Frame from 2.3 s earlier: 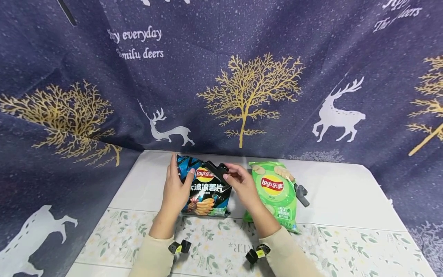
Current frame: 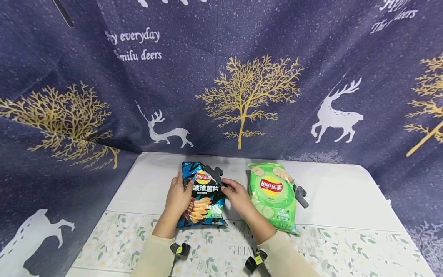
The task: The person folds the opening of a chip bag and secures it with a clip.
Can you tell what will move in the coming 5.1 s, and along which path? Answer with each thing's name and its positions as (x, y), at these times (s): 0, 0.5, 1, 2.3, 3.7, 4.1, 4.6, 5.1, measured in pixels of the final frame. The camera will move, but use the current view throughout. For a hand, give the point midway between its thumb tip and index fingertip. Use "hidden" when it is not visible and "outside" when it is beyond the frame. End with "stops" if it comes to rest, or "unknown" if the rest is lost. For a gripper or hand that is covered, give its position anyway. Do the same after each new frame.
right hand: (220, 184) (219, 186) (218, 188) (218, 190) (217, 186) (219, 182) (222, 181) (228, 179)

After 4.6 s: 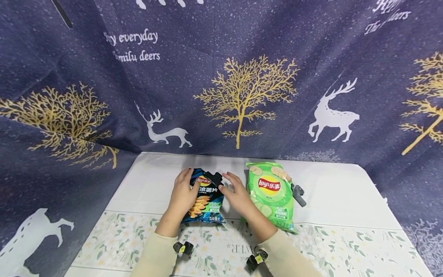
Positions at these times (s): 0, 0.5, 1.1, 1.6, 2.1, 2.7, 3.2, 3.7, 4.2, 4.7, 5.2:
left hand: (195, 174) (200, 176) (208, 177) (216, 179) (222, 180) (231, 182) (237, 185) (242, 189) (249, 194) stops
right hand: (220, 180) (226, 178) (236, 177) (247, 177) (255, 179) (266, 178) (273, 176) (277, 176) (281, 177) (287, 178) (290, 179)

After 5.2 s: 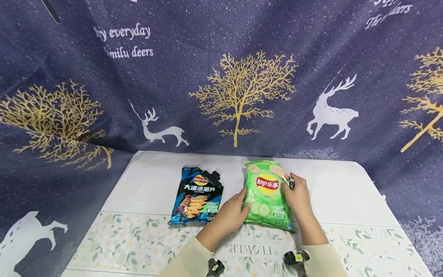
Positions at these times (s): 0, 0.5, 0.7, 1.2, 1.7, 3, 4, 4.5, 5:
green chip bag: (267, 192) (267, 192) (267, 192) (267, 192) (266, 191) (259, 188) (255, 186) stops
left hand: (246, 196) (247, 196) (247, 196) (247, 195) (246, 194) (239, 183) (227, 168) (234, 159) (252, 156)
right hand: (288, 178) (288, 179) (288, 180) (288, 179) (289, 176) (281, 175) (278, 174) stops

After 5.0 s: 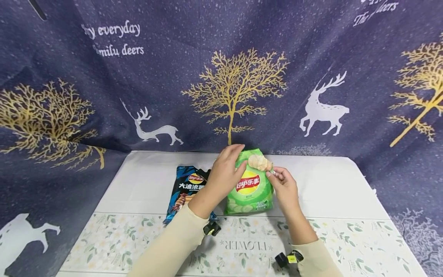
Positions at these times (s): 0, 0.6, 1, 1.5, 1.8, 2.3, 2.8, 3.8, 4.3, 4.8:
left hand: (245, 153) (255, 156) (254, 155) (254, 153) (254, 154) stops
right hand: (269, 172) (268, 172) (268, 173) (268, 174) (271, 169) (274, 170) (266, 173) (263, 176) stops

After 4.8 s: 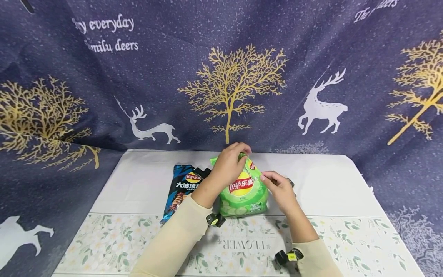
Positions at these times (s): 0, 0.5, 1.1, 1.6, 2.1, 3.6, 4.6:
right hand: (260, 176) (259, 178) (259, 178) (262, 174) (266, 174) (289, 181) (291, 186)

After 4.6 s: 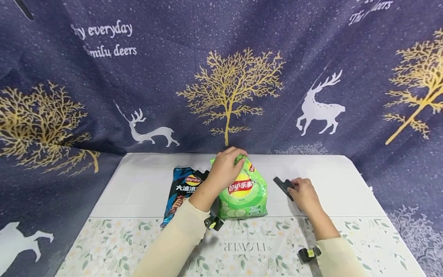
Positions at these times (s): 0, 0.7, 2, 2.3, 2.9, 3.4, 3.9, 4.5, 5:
black bag clip: (284, 187) (284, 188) (277, 178) (273, 177) (269, 176) (267, 175) (265, 175) (262, 174) (259, 173)
right hand: (291, 187) (287, 185) (282, 177) (278, 176) (274, 174) (273, 175) (271, 174) (268, 171) (265, 170)

